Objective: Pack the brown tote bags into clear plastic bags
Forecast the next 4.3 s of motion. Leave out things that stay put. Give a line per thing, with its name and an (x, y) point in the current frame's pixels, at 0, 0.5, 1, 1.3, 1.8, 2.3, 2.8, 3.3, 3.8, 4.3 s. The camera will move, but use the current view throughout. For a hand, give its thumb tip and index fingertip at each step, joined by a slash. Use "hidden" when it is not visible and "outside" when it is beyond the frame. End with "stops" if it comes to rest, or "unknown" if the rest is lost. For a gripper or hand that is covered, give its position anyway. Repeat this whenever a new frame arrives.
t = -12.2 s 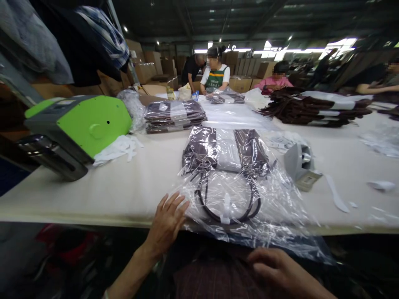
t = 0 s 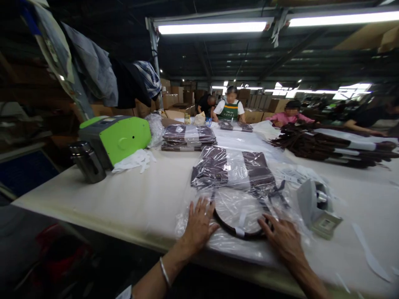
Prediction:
clear plastic bag: (240, 199) (240, 208) (234, 198) (238, 200) (241, 202) (246, 196) (246, 195) (243, 194) (244, 196) (244, 198)
left hand: (214, 223)/(213, 205) (175, 257)/(173, 234) (170, 211)/(165, 198) (176, 213)/(174, 196) (183, 210)/(176, 195) (207, 171)/(207, 167) (200, 178)/(198, 182) (225, 180)/(222, 180) stops

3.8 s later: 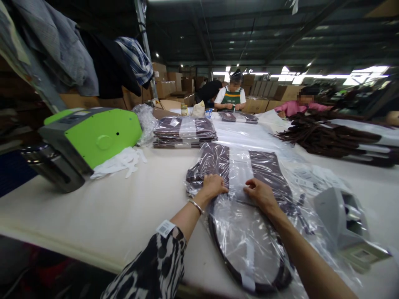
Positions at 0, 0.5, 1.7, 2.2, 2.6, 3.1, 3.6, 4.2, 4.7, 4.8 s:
clear plastic bag: (249, 208) (250, 211) (255, 214) (249, 208) (248, 209) (248, 210) (252, 212) stops
right hand: (244, 187)/(245, 185) outside/(394, 239) (342, 255)/(347, 264) (230, 189)/(238, 193) (232, 193)/(240, 195) (242, 192)/(253, 192) (307, 189)/(311, 194) (378, 227)/(376, 232) (336, 249)/(332, 242) (292, 217)/(287, 204)

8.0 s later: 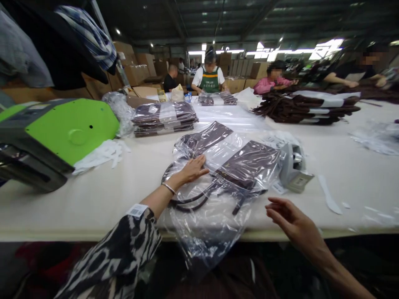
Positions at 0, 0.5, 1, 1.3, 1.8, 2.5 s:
clear plastic bag: (218, 183) (217, 181) (217, 166) (217, 163) (218, 161) (213, 170)
left hand: (209, 168)/(207, 154) (192, 248)/(200, 220) (178, 193)/(180, 200) (190, 181)/(185, 170) (196, 170)/(194, 164) (184, 207)/(196, 195)
right hand: (269, 210)/(269, 200) (231, 224)/(222, 221) (215, 176)/(218, 183) (215, 175)/(219, 184) (209, 179)/(211, 165) (195, 249)/(187, 244)

